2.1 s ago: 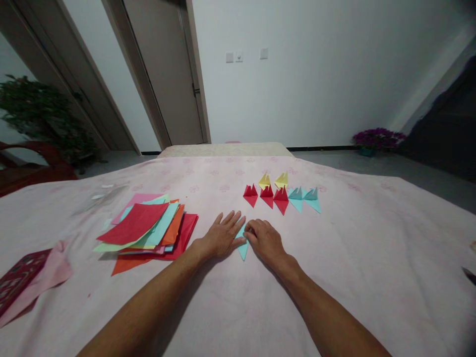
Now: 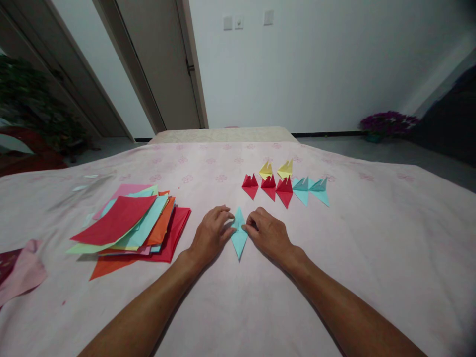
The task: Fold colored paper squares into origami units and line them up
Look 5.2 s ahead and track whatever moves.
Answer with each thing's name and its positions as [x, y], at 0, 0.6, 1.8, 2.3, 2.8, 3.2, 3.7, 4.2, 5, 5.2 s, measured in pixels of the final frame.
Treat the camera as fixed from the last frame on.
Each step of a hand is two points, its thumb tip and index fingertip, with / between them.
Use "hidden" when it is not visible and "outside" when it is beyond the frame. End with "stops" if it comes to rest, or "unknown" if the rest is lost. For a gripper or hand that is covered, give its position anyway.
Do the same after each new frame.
light blue folded paper: [239, 235] [240, 238] [239, 238] [239, 236] [239, 238] [239, 234] [240, 231] [243, 217] [236, 246] [235, 249]
left hand: [234, 227]/[235, 221] [237, 229]/[242, 217] [233, 226]/[240, 213] [234, 226]/[241, 211] [234, 226]/[250, 216] [231, 229]/[244, 220] [230, 226]/[236, 220] [237, 224]/[231, 219] [225, 236]/[232, 235] [216, 247]/[230, 241]
right hand: [248, 225]/[251, 227] [247, 227]/[246, 230] [252, 234]/[240, 228] [254, 227]/[246, 222] [250, 235]/[246, 237] [253, 236]/[249, 238] [263, 228]/[252, 222] [254, 232]/[254, 211] [247, 245]/[237, 246] [249, 247]/[234, 246]

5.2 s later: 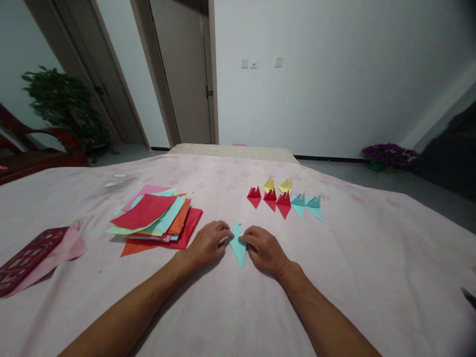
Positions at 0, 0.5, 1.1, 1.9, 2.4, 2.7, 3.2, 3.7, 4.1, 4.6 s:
light blue folded paper: [239, 245] [239, 241] [239, 234] [240, 241] [241, 243] [241, 244] [241, 244] [241, 237] [237, 232] [237, 232]
left hand: [223, 242]/[235, 238] [234, 252]/[237, 240] [233, 243]/[235, 244] [235, 245]/[240, 244] [235, 244]/[240, 246] [234, 245]/[239, 247] [234, 245]/[238, 246] [237, 244]/[240, 243] [233, 238]/[234, 242] [232, 236]/[235, 233]
right hand: [251, 245]/[239, 242] [245, 243]/[241, 241] [255, 237]/[247, 238] [241, 227]/[242, 229] [243, 226]/[242, 227] [243, 224]/[242, 227] [240, 222]/[243, 223] [253, 237]/[245, 231] [243, 237]/[246, 239] [245, 234]/[247, 235]

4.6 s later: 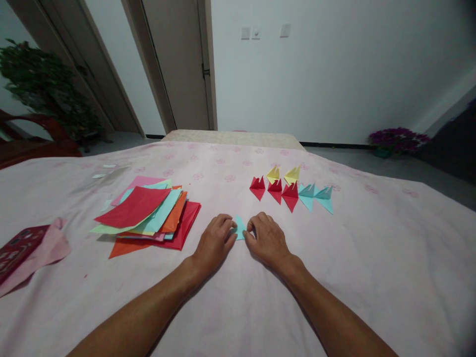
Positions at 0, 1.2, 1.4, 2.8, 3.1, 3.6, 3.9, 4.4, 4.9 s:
light blue folded paper: [239, 229] [242, 233] [242, 234] [242, 243] [244, 242] [245, 244] [244, 246] stops
left hand: [233, 233]/[237, 230] [229, 230]/[230, 218] [236, 239]/[236, 225] [238, 233]/[237, 234] [240, 232]/[239, 225] [241, 231]/[239, 231] stops
right hand: [249, 231]/[251, 231] [262, 220]/[256, 221] [252, 227]/[250, 224] [251, 233]/[250, 225] [251, 232]/[252, 232] [250, 234]/[249, 234] [247, 233]/[247, 234] stops

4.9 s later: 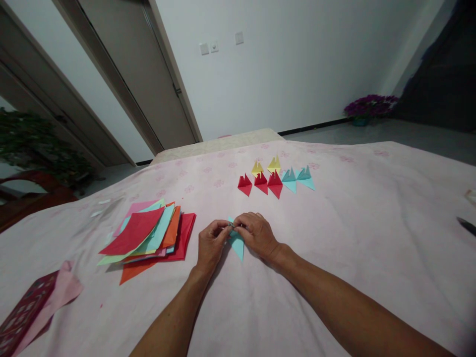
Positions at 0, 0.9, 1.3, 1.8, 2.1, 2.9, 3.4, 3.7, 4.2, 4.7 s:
left hand: [231, 227]/[230, 227] [229, 225]/[228, 227] [228, 225]/[227, 227] [229, 227]/[229, 228] [232, 227]/[230, 229] [229, 225]/[228, 223] [228, 230]/[229, 232] [229, 231]/[230, 231] [233, 233]/[233, 238] [234, 233]/[233, 237]

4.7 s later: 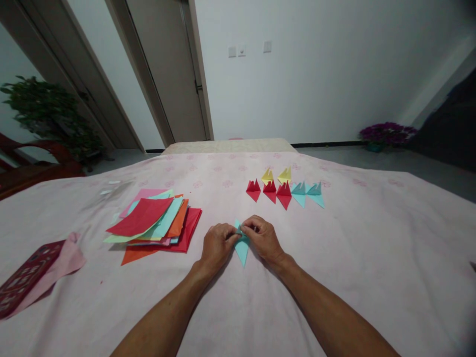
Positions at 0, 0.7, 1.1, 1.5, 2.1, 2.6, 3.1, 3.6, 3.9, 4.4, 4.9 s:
light blue folded paper: [242, 244] [237, 234] [235, 234] [237, 234] [236, 235] [237, 238] [238, 237] [239, 236] [240, 237] [240, 243] [240, 243]
left hand: [239, 235]/[238, 239] [239, 239]/[240, 222] [242, 245]/[231, 215] [236, 238]/[230, 217] [229, 232]/[231, 230] [232, 233]/[234, 231] [235, 232]/[235, 227] [235, 232]/[236, 231] [237, 232]/[239, 229] [240, 232]/[241, 232] [240, 232]/[241, 232]
right hand: [243, 227]/[243, 231] [243, 235]/[240, 227] [243, 238]/[239, 226] [245, 234]/[242, 224] [244, 234]/[242, 231] [244, 233]/[247, 236] [242, 232]/[243, 233] [240, 232]/[241, 231] [243, 229]/[242, 230] stops

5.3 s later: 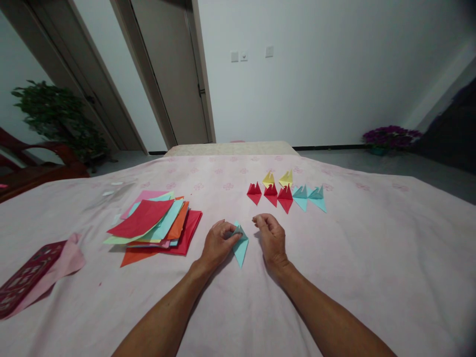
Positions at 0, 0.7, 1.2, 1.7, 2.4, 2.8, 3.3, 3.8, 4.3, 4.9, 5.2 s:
light blue folded paper: [240, 244] [232, 237] [230, 235] [231, 235] [230, 235] [230, 237] [230, 237] [230, 237] [230, 240] stops
left hand: [240, 234]/[239, 237] [235, 238]/[236, 228] [233, 248]/[229, 215] [231, 241]/[227, 226] [228, 238]/[223, 225] [222, 228]/[222, 229] [224, 229]/[227, 229] [225, 223]/[224, 230] [224, 221]/[222, 231] [221, 219]/[222, 226] [223, 220]/[222, 227]
right hand: [258, 219]/[254, 222] [244, 236]/[240, 218] [241, 237]/[239, 223] [236, 236]/[232, 221] [230, 229]/[229, 224] [231, 226]/[229, 223] [230, 227]/[231, 227] [230, 227]/[228, 228] stops

